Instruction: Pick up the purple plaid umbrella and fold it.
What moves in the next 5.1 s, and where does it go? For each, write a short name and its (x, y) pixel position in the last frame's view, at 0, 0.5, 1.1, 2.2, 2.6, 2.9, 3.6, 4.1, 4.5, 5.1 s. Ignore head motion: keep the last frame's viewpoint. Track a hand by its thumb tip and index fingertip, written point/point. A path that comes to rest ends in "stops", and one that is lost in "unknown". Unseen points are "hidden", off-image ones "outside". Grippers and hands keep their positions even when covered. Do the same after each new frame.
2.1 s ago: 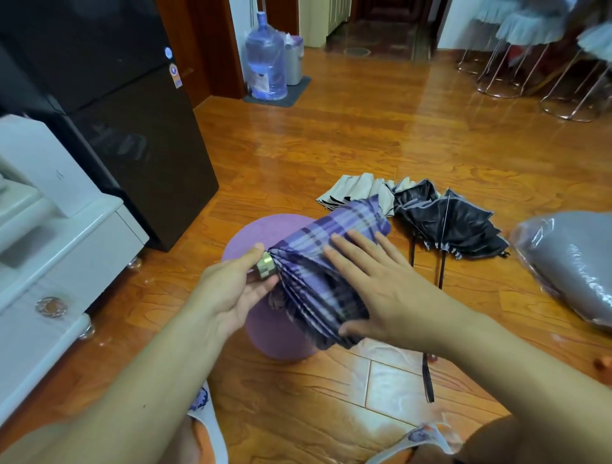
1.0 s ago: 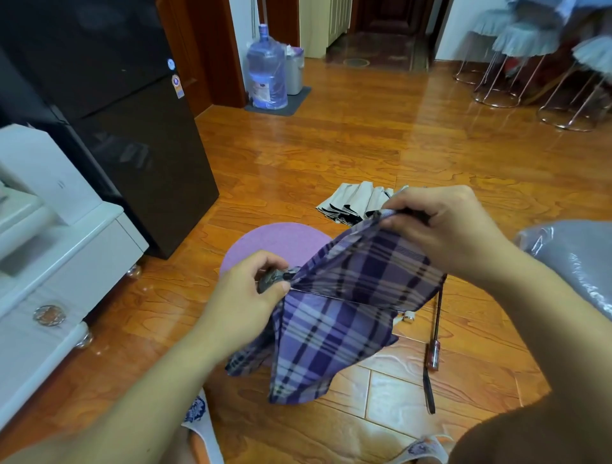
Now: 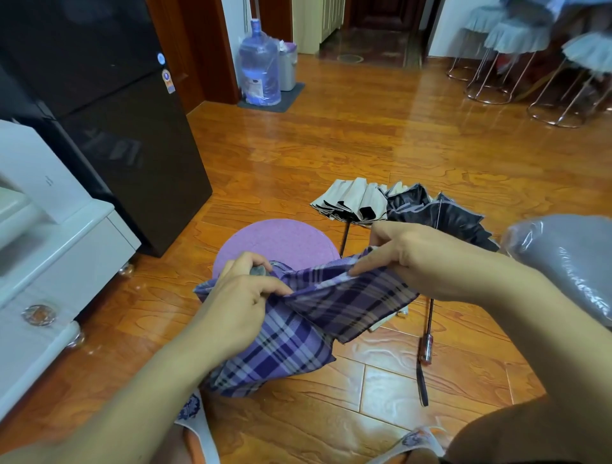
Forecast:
purple plaid umbrella: (308, 311) (309, 312) (321, 310) (301, 272) (324, 325) (338, 349) (286, 257) (297, 272) (322, 302) (308, 288)
left hand: (257, 286)/(289, 292) (263, 293)/(292, 287) (293, 308)/(292, 297) (233, 255)/(236, 260) (287, 314)/(287, 304) (282, 326)/(282, 308) (214, 252)/(216, 258) (228, 253)/(225, 259) (277, 290)/(271, 281) (238, 266)/(242, 267)
right hand: (375, 258)/(345, 264) (369, 274)/(374, 268) (374, 243)/(356, 202) (337, 290)/(338, 229) (350, 237)/(350, 237) (355, 254)/(358, 258) (356, 278)/(362, 289) (361, 269)/(359, 272) (395, 218)/(384, 215) (378, 251)/(383, 238)

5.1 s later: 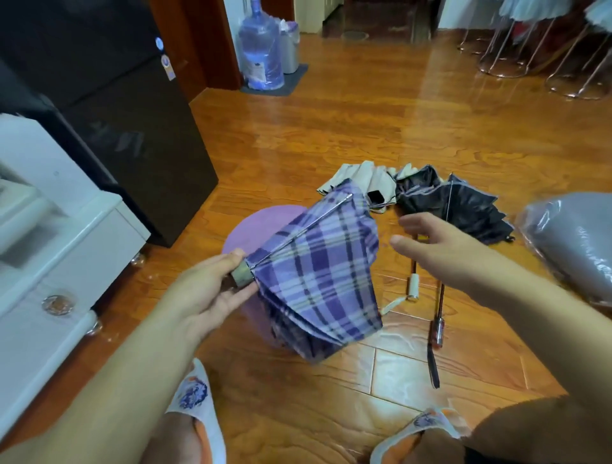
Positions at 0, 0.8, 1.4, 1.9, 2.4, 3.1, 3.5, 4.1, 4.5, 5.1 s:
purple plaid umbrella: (316, 273) (317, 284) (308, 249) (310, 240) (341, 276) (304, 239) (311, 234) (322, 277) (321, 315) (315, 329)
left hand: (245, 252)/(249, 254) (273, 263)/(273, 268) (234, 246)/(237, 248) (238, 237)/(240, 239) (286, 266)/(292, 267) (232, 243)/(235, 242) (232, 229)/(236, 229) (266, 261)/(272, 262) (321, 291)/(303, 265) (305, 300)/(294, 302)
right hand: (387, 233)/(392, 220) (390, 198)/(380, 196) (385, 274)/(386, 283) (360, 282)/(353, 279) (400, 185)/(394, 182) (369, 282)/(367, 285) (354, 283)/(363, 289) (408, 233)/(399, 228) (408, 249)/(397, 247) (374, 249)/(374, 231)

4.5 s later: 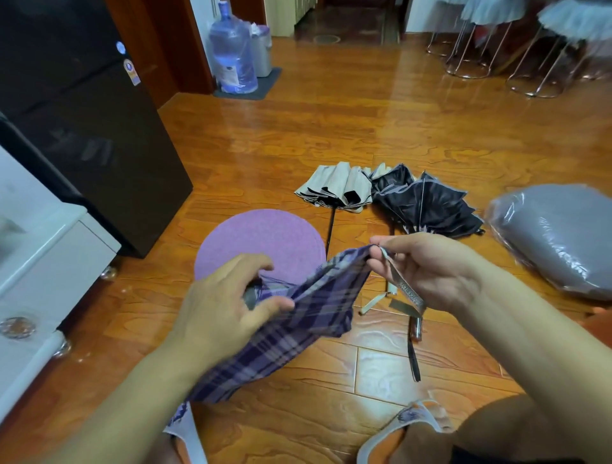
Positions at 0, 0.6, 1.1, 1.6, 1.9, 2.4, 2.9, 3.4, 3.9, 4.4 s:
purple plaid umbrella: (292, 320) (287, 335) (295, 354) (317, 359) (289, 353) (276, 366) (286, 369) (281, 369) stops
left hand: (290, 296)/(271, 271) (276, 306)/(265, 308) (286, 343)/(280, 338) (293, 358)/(285, 353) (281, 313)/(282, 296) (276, 308)/(271, 312) (275, 358)/(275, 333) (276, 346)/(266, 338) (280, 356)/(271, 345) (282, 352)/(274, 337)
right hand: (376, 249)/(365, 248) (342, 250)/(342, 232) (337, 310)/(317, 255) (328, 311)/(330, 308) (343, 294)/(346, 292) (314, 374)/(298, 336) (332, 310)/(325, 301) (331, 318)/(309, 323) (329, 325)/(335, 324) (323, 346)/(316, 328)

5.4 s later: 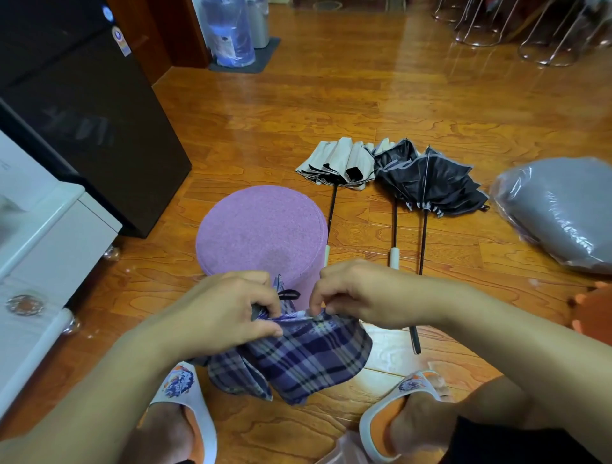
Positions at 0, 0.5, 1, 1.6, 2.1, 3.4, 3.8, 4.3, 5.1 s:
purple plaid umbrella: (292, 351) (291, 345) (292, 339) (300, 329) (310, 325) (292, 280) (341, 256) (348, 264) (344, 247)
left hand: (282, 331)/(277, 313) (282, 327)/(275, 313) (286, 322)/(277, 314) (277, 308)/(267, 307) (285, 307)/(274, 306) (265, 240)/(265, 247) (275, 254)/(274, 264) (279, 288)/(286, 262) (290, 289)/(279, 277)
right hand: (327, 307)/(313, 311) (330, 325)/(337, 321) (329, 312)/(345, 299) (341, 279)/(340, 276) (340, 269)/(335, 263) (325, 302)/(315, 246) (372, 237)/(365, 238) (371, 268)/(365, 253) (361, 238)/(349, 228)

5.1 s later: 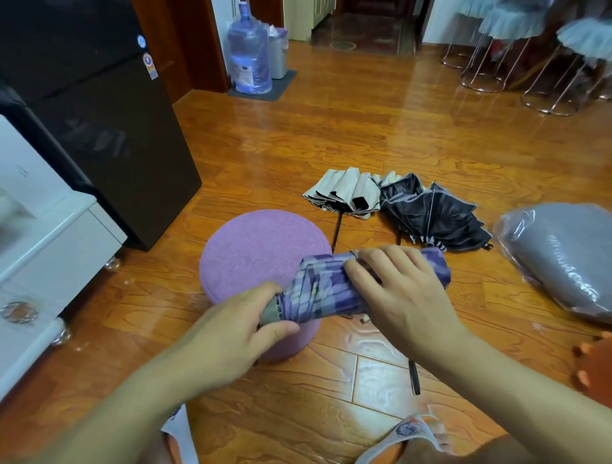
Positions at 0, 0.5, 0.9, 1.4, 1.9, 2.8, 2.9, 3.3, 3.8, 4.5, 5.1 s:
purple plaid umbrella: (352, 282) (350, 303) (339, 319) (341, 315) (332, 334) (330, 345) (326, 352) (335, 356) (317, 371) (291, 324) (304, 354)
left hand: (296, 322)/(284, 307) (289, 290)/(300, 320) (287, 325)/(291, 303) (321, 337)/(313, 283) (308, 299)/(305, 304) (297, 364)/(302, 331) (309, 387)/(310, 346) (345, 389)/(335, 318) (324, 395)/(319, 384) (301, 345)/(295, 343) (309, 373)/(321, 318)
right hand: (369, 274)/(357, 262) (369, 289)/(356, 278) (348, 343)/(350, 321) (357, 326)/(367, 315) (360, 336)/(360, 326) (353, 363)/(338, 324) (355, 369)/(339, 332) (352, 380)/(343, 348) (343, 378)/(334, 338) (338, 343)/(338, 345) (332, 333)/(334, 336)

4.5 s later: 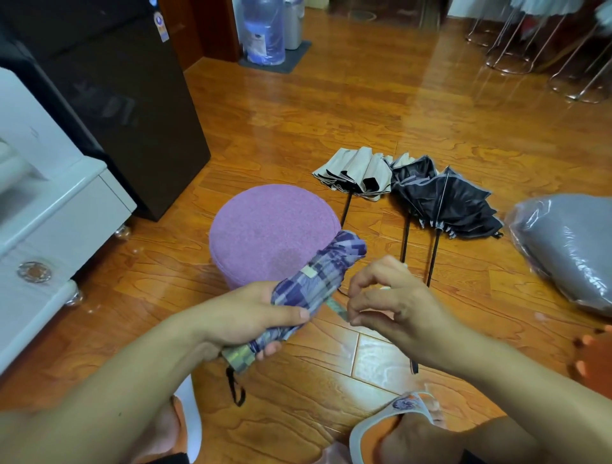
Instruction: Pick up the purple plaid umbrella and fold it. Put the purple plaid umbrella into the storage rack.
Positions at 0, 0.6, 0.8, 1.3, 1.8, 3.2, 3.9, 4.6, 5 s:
purple plaid umbrella: (301, 295) (313, 323) (314, 327) (308, 295) (349, 246) outside outside hidden hidden
left hand: (310, 315)/(304, 313) (316, 342)/(331, 290) (317, 344)/(332, 291) (319, 316)/(312, 297) (324, 257)/(312, 230) outside outside (244, 228)/(253, 223) (373, 279)/(378, 277)
right hand: (347, 314)/(347, 317) (341, 305)/(344, 307) (338, 309)/(338, 307) (357, 249)/(363, 237) (325, 238)/(333, 249) outside outside (333, 204)/(327, 196) (477, 300)/(471, 307)

